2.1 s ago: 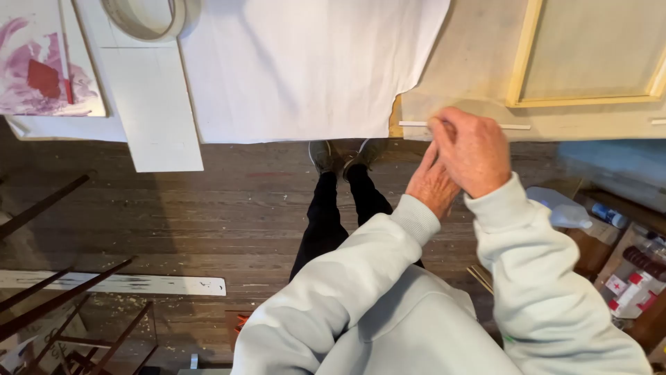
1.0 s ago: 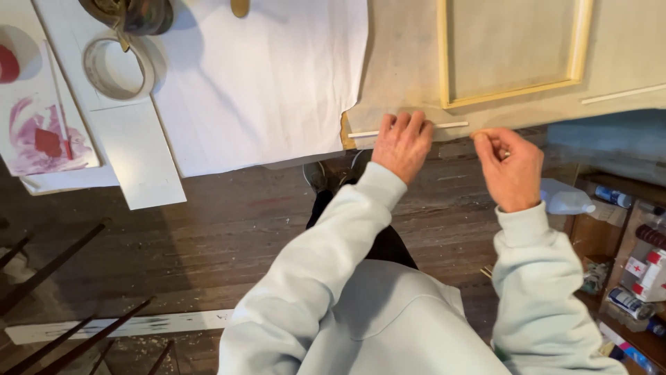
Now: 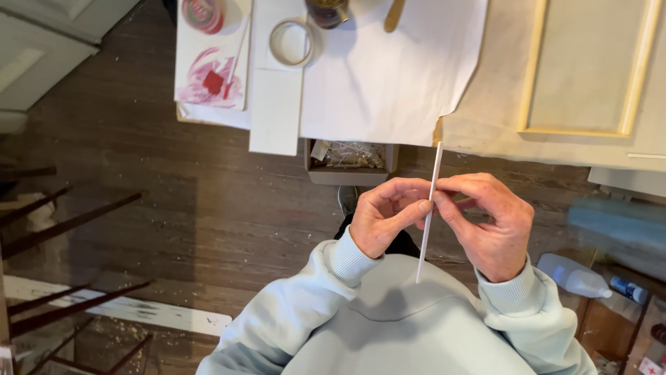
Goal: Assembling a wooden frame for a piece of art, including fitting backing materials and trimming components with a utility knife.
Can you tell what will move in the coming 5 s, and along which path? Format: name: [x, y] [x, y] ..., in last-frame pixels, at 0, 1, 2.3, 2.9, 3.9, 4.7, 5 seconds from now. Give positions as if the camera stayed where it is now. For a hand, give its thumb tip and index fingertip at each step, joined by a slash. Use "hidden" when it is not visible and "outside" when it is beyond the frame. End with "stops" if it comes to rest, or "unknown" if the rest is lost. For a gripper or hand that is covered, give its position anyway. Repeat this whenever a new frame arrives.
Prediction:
short thin white strip: [429, 213] [394, 220] [387, 218] [386, 220] [329, 194] [343, 188] [343, 184]
left hand: [428, 205]/[431, 185] [396, 211]/[397, 191] [390, 211]/[391, 192] [388, 210]/[388, 191] [321, 190]/[319, 173] [349, 204]/[351, 184] [350, 202]/[352, 184]
right hand: [432, 193]/[437, 182] [400, 200]/[398, 190] [391, 201]/[393, 191] [389, 197]/[390, 190] [362, 243]/[371, 222] [362, 237]/[361, 226] [365, 235]/[367, 229]

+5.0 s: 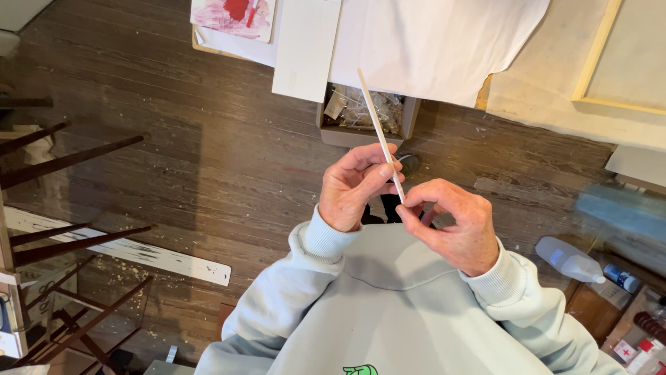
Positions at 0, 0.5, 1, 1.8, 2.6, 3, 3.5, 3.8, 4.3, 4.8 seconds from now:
short thin white strip: [384, 147] [382, 147] [327, 154] [474, 166] outside [637, 149] [615, 126] [603, 129] [610, 132] [618, 133]
left hand: [388, 168]/[390, 148] [384, 166]/[386, 145] [332, 167]/[330, 148] [439, 171]/[452, 164] outside [645, 159]/[648, 147] [602, 158]/[625, 128] [586, 160]/[608, 127] [584, 148]/[604, 130] [619, 131]/[627, 132]
right hand: [401, 206]/[406, 199] [406, 192]/[406, 188] [407, 128]/[407, 127] [536, 176]/[538, 165] outside outside outside [656, 136]/[652, 130] [650, 138]/[646, 132] [645, 140]/[641, 134]

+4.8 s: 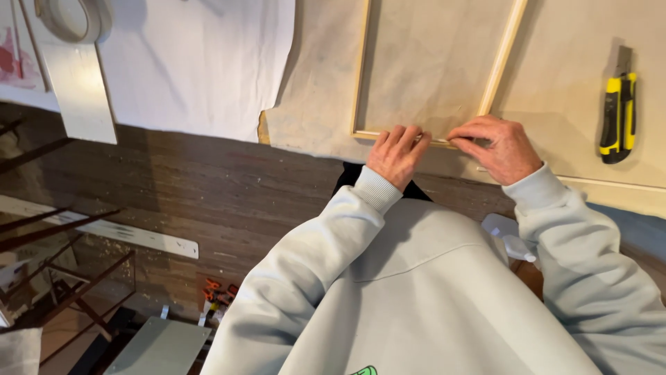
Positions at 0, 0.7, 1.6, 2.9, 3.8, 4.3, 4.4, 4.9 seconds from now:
rectangular wooden frame: [432, 63] [432, 63] [432, 63] [434, 53] [422, 3] [445, 73] [442, 77] [408, 91]
left hand: [422, 138]/[430, 138] [422, 143]/[427, 145] [417, 145]/[418, 146] [382, 144]/[385, 147] [349, 113]/[306, 80] [414, 7]/outside [414, 10]/outside [421, 106]/[419, 69]
right hand: [454, 145]/[450, 138] [455, 148]/[449, 143] [473, 157]/[448, 153] [456, 155]/[453, 149] [538, 11]/outside [412, 202]/[408, 176] [407, 204]/[404, 178] [516, 204]/[523, 187]

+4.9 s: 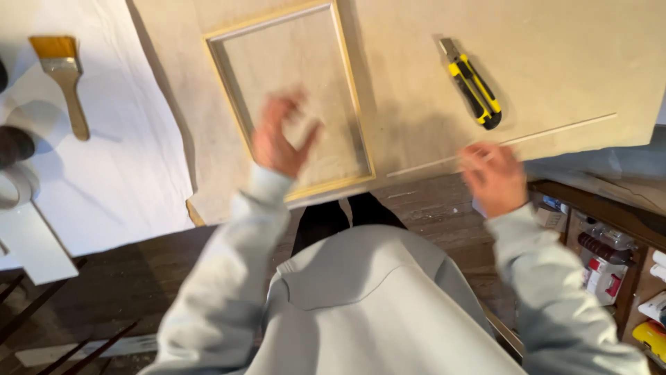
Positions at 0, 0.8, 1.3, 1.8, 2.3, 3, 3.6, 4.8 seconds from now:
long thin white strip: [505, 143] [457, 202] [439, 198] [432, 191] [417, 154] [405, 164] [403, 168] [402, 171]
yellow and black utility knife: [471, 86] [471, 86] [471, 86] [471, 86] [471, 86] [471, 86] [471, 86] [524, 69]
left hand: [323, 121]/[303, 94] [382, 238]/[380, 225] [323, 211]/[324, 209] [323, 225]/[319, 212] [360, 226]/[336, 201] [339, 211]/[321, 182] [360, 183]/[361, 171] [370, 175]/[371, 171]
right hand: [459, 168]/[458, 152] [468, 196]/[468, 188] [482, 199]/[471, 179] [483, 174]/[478, 166] [440, 154]/[436, 148] [419, 164]/[408, 157] [407, 165]/[403, 165] [515, 80]/[542, 53]

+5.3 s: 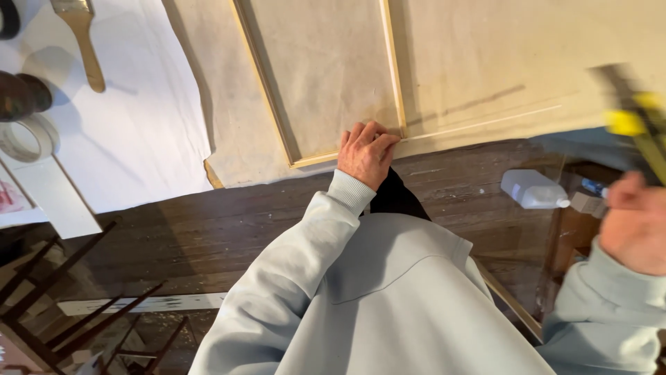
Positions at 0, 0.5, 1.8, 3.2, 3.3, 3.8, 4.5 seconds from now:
long thin white strip: [432, 133] [437, 130] [431, 133] [430, 133] [430, 133] [431, 136] [450, 129]
yellow and black utility knife: [596, 82] [622, 173] [411, 187] [407, 188] [407, 187] [439, 182] [481, 195]
left hand: [393, 145]/[395, 141] [396, 142]/[400, 140] [392, 141]/[399, 140] [392, 141]/[399, 141] [392, 141]/[398, 141] [394, 146]/[397, 142] [409, 134]/[412, 132]

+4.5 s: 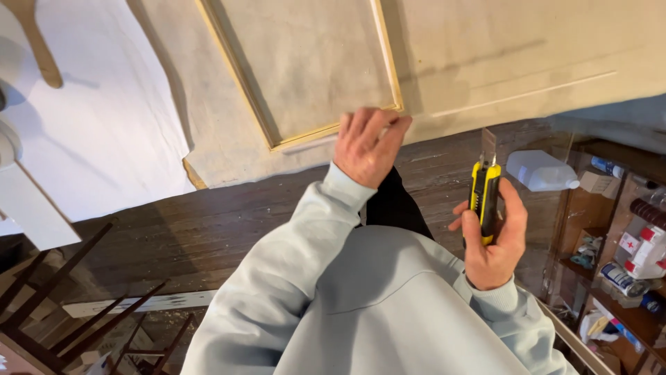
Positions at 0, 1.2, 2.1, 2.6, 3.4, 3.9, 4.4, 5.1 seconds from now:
long thin white strip: [450, 112] [453, 123] [448, 125] [454, 126] [458, 124] [463, 120] [455, 120] hidden
yellow and black utility knife: [485, 196] [436, 175] [429, 171] [433, 163] [434, 159] [436, 156] [432, 154] [484, 105]
left hand: [406, 121]/[409, 119] [408, 140]/[426, 135] [407, 145]/[421, 134] [416, 141]/[426, 134] [417, 138]/[424, 133] [414, 138]/[423, 136] [411, 133]/[417, 132] [385, 133]/[383, 135]
right hand: [472, 214]/[507, 182] [431, 188]/[437, 159] [427, 188]/[436, 155] [426, 178]/[439, 162] [425, 173]/[439, 164] [424, 174]/[441, 165] [422, 169]/[438, 161] [493, 114]/[492, 88]

